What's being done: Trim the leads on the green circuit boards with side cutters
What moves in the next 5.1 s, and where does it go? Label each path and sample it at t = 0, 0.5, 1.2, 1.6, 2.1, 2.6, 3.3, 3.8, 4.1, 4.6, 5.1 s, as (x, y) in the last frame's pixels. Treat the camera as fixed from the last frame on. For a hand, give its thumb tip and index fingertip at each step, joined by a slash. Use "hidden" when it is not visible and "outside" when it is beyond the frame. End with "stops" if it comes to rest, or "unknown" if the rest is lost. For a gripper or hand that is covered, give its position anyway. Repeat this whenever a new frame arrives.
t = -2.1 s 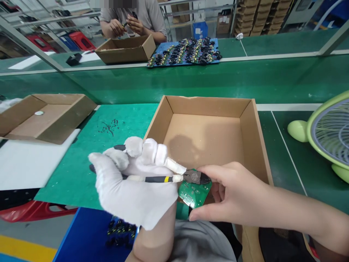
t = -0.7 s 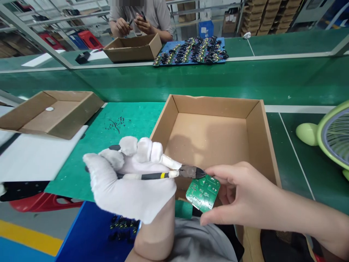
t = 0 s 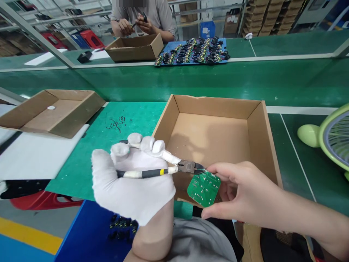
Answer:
side cutters with taped handles: (165, 170) (165, 171) (162, 171) (156, 170) (157, 171) (158, 172) (159, 172) (163, 170) (161, 171) stops
left hand: (93, 148)/(123, 161) (96, 144)/(127, 165) (88, 147)/(119, 168) (80, 141)/(111, 161) (79, 150)/(116, 163) (84, 142)/(117, 159) (97, 144)/(122, 163) (102, 138)/(127, 154) (102, 137)/(126, 157) (105, 138)/(128, 163) (102, 140)/(124, 161)
right hand: (201, 223)/(206, 195) (200, 228)/(208, 198) (202, 233)/(206, 207) (205, 234)/(201, 199) (201, 226)/(203, 196) (203, 226)/(201, 192) (206, 231)/(204, 200) (207, 230)/(207, 202) (206, 231)/(207, 201) (204, 235)/(206, 203) (204, 229)/(209, 200)

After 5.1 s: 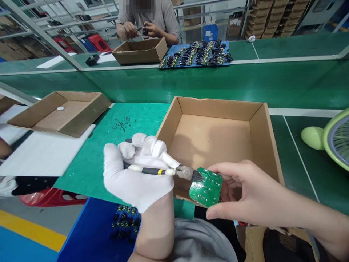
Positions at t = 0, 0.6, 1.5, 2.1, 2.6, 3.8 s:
left hand: (110, 139)/(129, 160) (96, 147)/(122, 157) (100, 144)/(126, 158) (100, 142)/(127, 157) (104, 140)/(129, 159) (109, 139)/(128, 163)
right hand: (206, 227)/(211, 200) (206, 230)/(213, 201) (208, 230)/(213, 205) (208, 227)/(210, 203) (208, 237)/(208, 207) (207, 224)/(206, 199)

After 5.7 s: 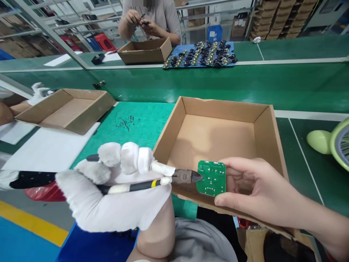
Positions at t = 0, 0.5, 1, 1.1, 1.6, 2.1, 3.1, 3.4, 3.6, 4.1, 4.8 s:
side cutters with taped handles: (157, 180) (159, 183) (160, 179) (161, 175) (163, 172) (167, 174) (169, 173) (167, 173) (168, 173) (168, 175) (167, 172)
left hand: (37, 189)/(100, 189) (46, 196)/(99, 197) (54, 173)/(102, 178) (75, 165)/(110, 171) (87, 157)/(121, 166) (105, 149)/(131, 164) (102, 147)/(130, 163) (101, 146)/(128, 163) (98, 145)/(129, 166) (96, 158)/(126, 168) (106, 151)/(127, 161)
right hand: (212, 202)/(206, 183) (213, 203)/(208, 172) (214, 202)/(212, 171) (214, 203)/(211, 167) (216, 203)/(210, 168) (212, 204)/(206, 169) (208, 204)/(204, 175) (210, 202)/(204, 169) (211, 203)/(204, 170) (210, 196)/(215, 163) (216, 200)/(211, 171)

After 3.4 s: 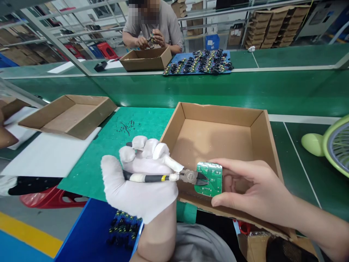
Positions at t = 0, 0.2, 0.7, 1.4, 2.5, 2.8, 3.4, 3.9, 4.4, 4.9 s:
side cutters with taped handles: (166, 175) (167, 176) (167, 178) (166, 175) (145, 181) (159, 171) (174, 167) (178, 168) (172, 170) (172, 159)
green circuit board: (209, 180) (209, 180) (213, 177) (209, 182) (213, 179) (214, 178) (211, 175) (209, 175) (203, 181) (193, 179)
left hand: (105, 150)/(129, 167) (103, 150)/(131, 169) (100, 162)/(127, 171) (109, 155)/(129, 165) (94, 157)/(108, 166) (103, 147)/(123, 157) (130, 147)/(145, 155) (127, 142)/(148, 154) (121, 143)/(140, 159) (139, 127)/(149, 147)
right hand: (208, 203)/(202, 172) (209, 204)/(201, 172) (208, 197)/(212, 166) (213, 201)/(208, 173) unknown

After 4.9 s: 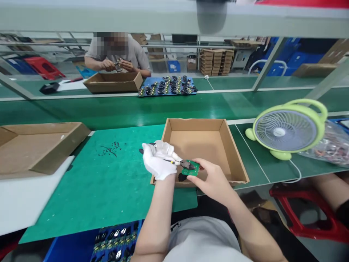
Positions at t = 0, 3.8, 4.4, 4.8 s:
side cutters with taped handles: (172, 160) hidden (153, 141) (153, 143)
green circuit board: (191, 168) (176, 156) (176, 153) (174, 153)
right hand: (189, 176)/(188, 163) (168, 162)/(179, 148) (170, 157)/(180, 146) (168, 158)/(178, 146)

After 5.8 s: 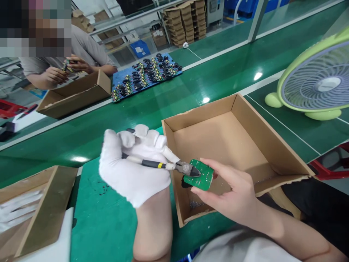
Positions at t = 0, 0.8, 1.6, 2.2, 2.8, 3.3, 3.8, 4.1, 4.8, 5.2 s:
green circuit board: (199, 175) (199, 176) (199, 183) (200, 181) (200, 183) stops
left hand: (110, 130)/(130, 150) (121, 129)/(137, 153) (84, 141)/(121, 163) (109, 131)/(121, 144) (124, 129)/(135, 126) (126, 125)/(141, 123) (130, 125)/(146, 121) (135, 125)/(151, 120) (129, 122)/(146, 120) (132, 120)/(151, 119)
right hand: (196, 182)/(198, 163) (195, 185)/(198, 163) (193, 191)/(197, 169) (195, 196)/(189, 166) (197, 199)/(189, 170) (197, 200)/(192, 168) (201, 196)/(192, 164) (199, 200)/(193, 162) (198, 207)/(191, 164) (197, 204)/(193, 165)

